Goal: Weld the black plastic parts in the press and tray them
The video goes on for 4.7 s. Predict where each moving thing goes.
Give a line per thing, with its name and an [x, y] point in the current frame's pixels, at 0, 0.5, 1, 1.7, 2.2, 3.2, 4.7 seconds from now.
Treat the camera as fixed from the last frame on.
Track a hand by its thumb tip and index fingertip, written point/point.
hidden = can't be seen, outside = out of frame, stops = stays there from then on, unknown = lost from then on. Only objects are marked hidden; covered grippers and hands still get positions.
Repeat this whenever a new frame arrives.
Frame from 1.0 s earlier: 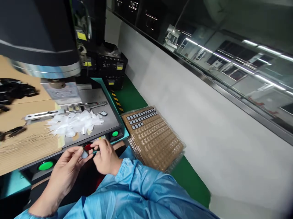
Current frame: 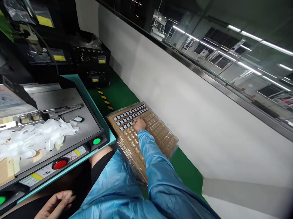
black and white welded part: [66, 172] [71, 164] [77, 155] [58, 170] [40, 183] [43, 186] [54, 181]
right hand: [135, 122]/[136, 120] [129, 123]/[129, 118] [79, 159]/[85, 149] [63, 171]/[69, 160] [57, 181]/[52, 179] [62, 183]/[49, 192] [70, 174]/[66, 172]

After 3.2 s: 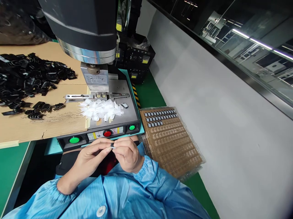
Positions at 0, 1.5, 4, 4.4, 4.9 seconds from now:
black and white welded part: [113, 146] [115, 146] [167, 125] [166, 124] [165, 122]
right hand: [114, 150]/[112, 152] [117, 146]/[117, 143] [166, 125]/[166, 122] [165, 125]/[165, 124] [130, 116]/[129, 112]

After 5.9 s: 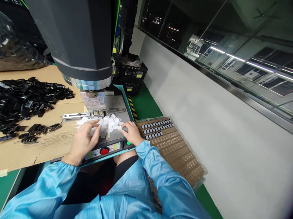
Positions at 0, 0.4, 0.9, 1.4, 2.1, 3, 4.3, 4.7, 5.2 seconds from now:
black plastic clip: hidden hidden hidden hidden hidden [49, 127] [54, 142] [67, 129] [96, 112]
small white plastic piece: [98, 123] [82, 124] [91, 115] [97, 113] hidden hidden hidden hidden hidden
small white plastic piece: [122, 128] [124, 130] [123, 128] [103, 112] hidden hidden hidden hidden hidden
left hand: [101, 128]/[99, 127] [82, 128]/[81, 127] [92, 115]/[93, 115] [99, 119]/[99, 113] [72, 125]/[71, 118] [54, 134]/[51, 128] [56, 146]/[57, 144] [70, 131]/[69, 128] [99, 115]/[96, 111]
right hand: [122, 131]/[122, 128] [128, 130]/[126, 131] [125, 129]/[123, 129] [105, 114]/[102, 113] [90, 133]/[89, 119] [76, 129]/[72, 122] [102, 115]/[101, 111] [105, 116]/[101, 111] [105, 117]/[102, 113]

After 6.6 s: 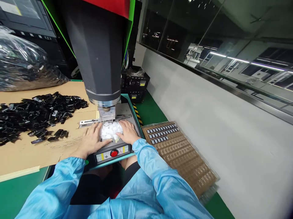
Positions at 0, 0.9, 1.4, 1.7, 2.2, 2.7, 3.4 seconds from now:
black plastic clip: [106, 119] [106, 119] [103, 118] [100, 122] [108, 148] [106, 150] [109, 154]
black plastic clip: [111, 118] [111, 118] [112, 118] [116, 119] [114, 146] [113, 149] [118, 151]
left hand: [109, 138]/[101, 123] [105, 127]/[98, 118] [108, 118]/[108, 117] [104, 125]/[102, 121] [111, 152]/[108, 146] [109, 152]/[107, 149] [107, 153]/[110, 147]
right hand: [117, 134]/[119, 122] [116, 124]/[117, 114] [109, 118]/[112, 113] [115, 122]/[114, 118] [112, 151]/[114, 143] [112, 151]/[115, 144] [118, 151]/[116, 144]

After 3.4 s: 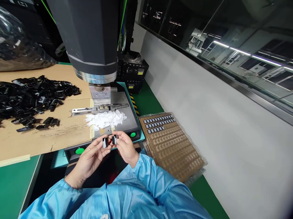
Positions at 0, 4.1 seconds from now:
black plastic clip: [105, 142] [168, 125]
black plastic clip: [114, 140] [165, 126]
left hand: [104, 141]/[106, 135] [99, 152]/[99, 139]
right hand: [114, 139]/[113, 133] [107, 129]/[107, 130]

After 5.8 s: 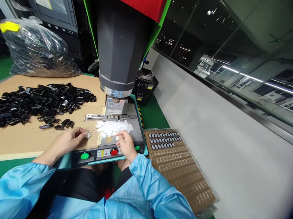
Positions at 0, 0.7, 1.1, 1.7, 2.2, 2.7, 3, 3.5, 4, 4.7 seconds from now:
small white plastic piece: [117, 138] [117, 117] [115, 117] hidden hidden hidden hidden hidden hidden hidden
small white plastic piece: [87, 135] [94, 132] [102, 118] hidden hidden hidden hidden hidden hidden hidden
black plastic clip: hidden hidden hidden hidden [70, 123] [67, 128] [65, 128] [67, 128] [84, 122] [112, 116]
black plastic clip: hidden hidden hidden hidden hidden [73, 125] [76, 126] [78, 131] [117, 119] [116, 116]
left hand: [88, 133]/[85, 134] [86, 135]/[93, 135] [100, 123]/[105, 121] [112, 120]/[113, 119] [75, 124]/[71, 119] [68, 129]/[67, 128] [68, 129]/[67, 128] [67, 129]/[68, 127] [84, 126]/[85, 123] [113, 119]/[112, 115]
right hand: [118, 137]/[117, 136] [119, 119]/[117, 117] [116, 122]/[115, 116] [117, 123]/[115, 116] [117, 123]/[114, 117] [79, 125]/[72, 123] [76, 128]/[74, 123] [82, 130]/[78, 130] [116, 121]/[114, 118] [116, 120]/[116, 116]

